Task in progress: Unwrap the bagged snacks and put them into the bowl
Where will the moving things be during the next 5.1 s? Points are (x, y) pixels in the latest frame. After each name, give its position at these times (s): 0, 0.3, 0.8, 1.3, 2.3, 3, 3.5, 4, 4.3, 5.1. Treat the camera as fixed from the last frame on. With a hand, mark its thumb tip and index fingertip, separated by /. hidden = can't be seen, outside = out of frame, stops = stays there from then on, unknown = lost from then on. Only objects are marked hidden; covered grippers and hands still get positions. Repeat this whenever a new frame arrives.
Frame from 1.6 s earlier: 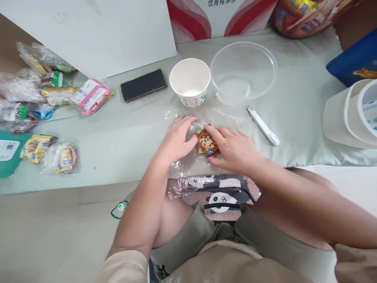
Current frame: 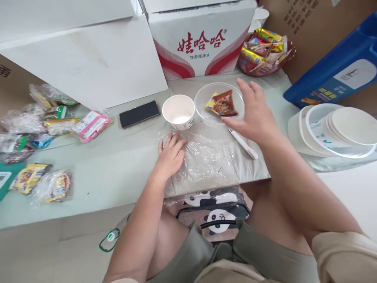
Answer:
clear plastic wrap sheet: (206, 163) (204, 161) (209, 162) (205, 161) (201, 154) (191, 164) (207, 155) (208, 154) (205, 154) (205, 152)
left hand: (180, 149)/(188, 143) (180, 151)/(190, 143) (182, 146)/(171, 132) (175, 145)/(169, 142) (171, 150)/(169, 134) (174, 164)/(175, 150) (162, 133)/(179, 132) (198, 152)/(197, 146) (197, 147)/(195, 148) (198, 154)/(196, 142)
right hand: (225, 118)/(233, 87) (221, 148)/(221, 129) (243, 155)/(253, 154) (235, 138)/(235, 136) (235, 153)/(232, 133) (196, 160)/(186, 140) (205, 148)/(219, 146) (214, 150)/(213, 141) (221, 150)/(214, 137) (216, 145)/(219, 137)

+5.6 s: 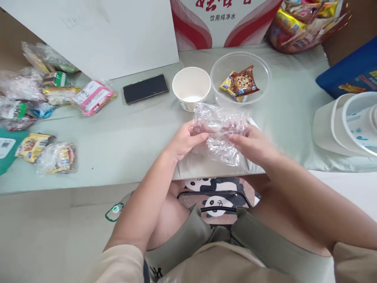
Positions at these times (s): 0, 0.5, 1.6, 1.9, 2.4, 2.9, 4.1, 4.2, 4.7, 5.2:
clear plastic wrap sheet: (219, 134) (221, 139) (207, 133) (202, 110) (183, 93) (191, 90) stops
yellow and pink snack packets: (94, 97) (94, 97) (94, 97) (94, 97) (94, 97) (94, 97) (215, 133) (213, 131) (211, 136) (212, 139)
clear plastic wrap sheet: hidden hidden hidden hidden hidden hidden (215, 118) (213, 146) (216, 125) (213, 136)
left hand: (214, 134)/(209, 131) (198, 123)/(201, 129) (204, 137)/(209, 123) (191, 127)/(190, 116) (182, 126)/(181, 125) (183, 130)/(178, 135) (219, 136)/(213, 123) (218, 129)/(208, 114) (215, 128)/(209, 117) (218, 150)/(219, 126)
right hand: (224, 136)/(223, 130) (241, 129)/(233, 137) (212, 140)/(213, 122) (210, 106)/(209, 94) (187, 94)/(188, 92) (163, 95)/(164, 86) (228, 133)/(218, 125) (231, 144)/(232, 123) (222, 143)/(221, 143) (218, 138)/(220, 139)

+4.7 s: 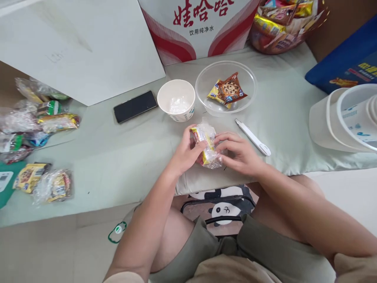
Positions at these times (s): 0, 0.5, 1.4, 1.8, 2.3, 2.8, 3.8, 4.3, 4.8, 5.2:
yellow and pink snack packets: (206, 146) (206, 150) (215, 145) (213, 144) (212, 143) (217, 144) (213, 150) (213, 150) (211, 151) (211, 155)
clear plastic wrap sheet: (207, 138) (205, 148) (215, 143) (213, 142) (212, 139) (218, 143) (194, 147) (190, 149) (188, 146) (184, 149)
white utility knife: (253, 138) (253, 138) (260, 150) (234, 152) (228, 153) (264, 187) (260, 130) stops
left hand: (206, 141)/(200, 129) (212, 162)/(211, 137) (216, 153)/(210, 139) (218, 152)/(210, 144) (216, 149)/(211, 144) (213, 148)/(209, 145) (191, 147)/(191, 147) (175, 148)/(169, 150) (175, 129)/(172, 134) (164, 130)/(162, 135)
right hand: (215, 156)/(214, 156) (211, 150)/(213, 151) (254, 148)/(244, 142) (221, 148)/(223, 142) (216, 150)/(215, 147) (247, 182)/(247, 179) (227, 162)/(218, 153) (242, 137)/(238, 139) (220, 157)/(213, 149) (217, 160)/(221, 164)

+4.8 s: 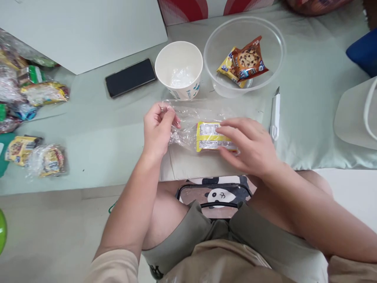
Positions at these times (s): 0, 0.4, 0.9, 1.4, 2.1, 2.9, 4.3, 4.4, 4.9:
yellow and pink snack packets: (214, 136) (214, 141) (207, 143) (209, 143) (218, 150) (239, 65) stops
clear plastic wrap sheet: (188, 128) (183, 132) (177, 139) (205, 117) (195, 128) (211, 145) (208, 143) (212, 143) (211, 136)
left hand: (174, 107)/(171, 114) (162, 109)/(160, 114) (151, 109)/(147, 109) (205, 158)/(207, 129) (199, 161)/(200, 118) (198, 162)/(202, 122) (178, 121)/(167, 111) (180, 129)/(172, 120) (173, 121)/(164, 118)
right hand: (224, 144)/(217, 134) (220, 147)/(224, 151) (213, 171)/(212, 167) (218, 144)/(206, 131) (222, 158)/(218, 139) (251, 45)/(261, 31) (241, 129)/(247, 129) (242, 128)/(257, 119) (258, 114)/(254, 119)

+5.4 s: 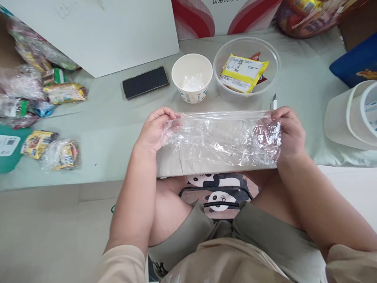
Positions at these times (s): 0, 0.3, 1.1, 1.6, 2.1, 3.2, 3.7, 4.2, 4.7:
clear plastic wrap sheet: (221, 140) (221, 136) (207, 160) (210, 131) (218, 129) (211, 128) (216, 127) (219, 129) (219, 137)
left hand: (174, 117)/(171, 118) (183, 116)/(179, 112) (195, 151)/(207, 121) (177, 106)/(176, 103) (206, 132)/(208, 126) (199, 127)/(192, 114) (205, 128)/(202, 115) (206, 121)/(202, 122) (206, 137)/(205, 128)
right hand: (269, 121)/(276, 120) (255, 121)/(265, 119) (212, 145)/(208, 131) (223, 136)/(232, 141) (226, 129)/(227, 129) unknown

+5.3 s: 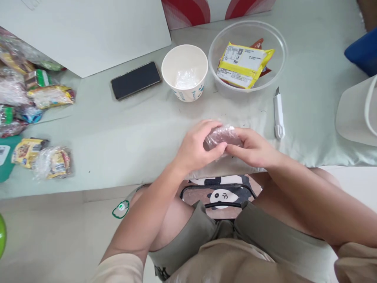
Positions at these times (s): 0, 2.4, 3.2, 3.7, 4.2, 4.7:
clear plastic wrap sheet: (221, 138) hidden hidden (187, 83) stops
white utility knife: (279, 114) (279, 114) (279, 114) (279, 114) (279, 114) (310, 102)
wrapped green and brown snack: (38, 78) (38, 78) (75, 129) (98, 124) (107, 101) (200, 115)
left hand: (222, 144)/(222, 130) (57, 146)/(57, 142) (104, 137)/(78, 127) (120, 132)/(106, 126) (113, 101)/(117, 94) (193, 104)/(203, 105)
right hand: (219, 148)/(218, 149) (32, 98)/(34, 91) (115, 136)/(110, 126) (164, 158)/(157, 142) (265, 119)/(266, 108) (297, 117)/(285, 118)

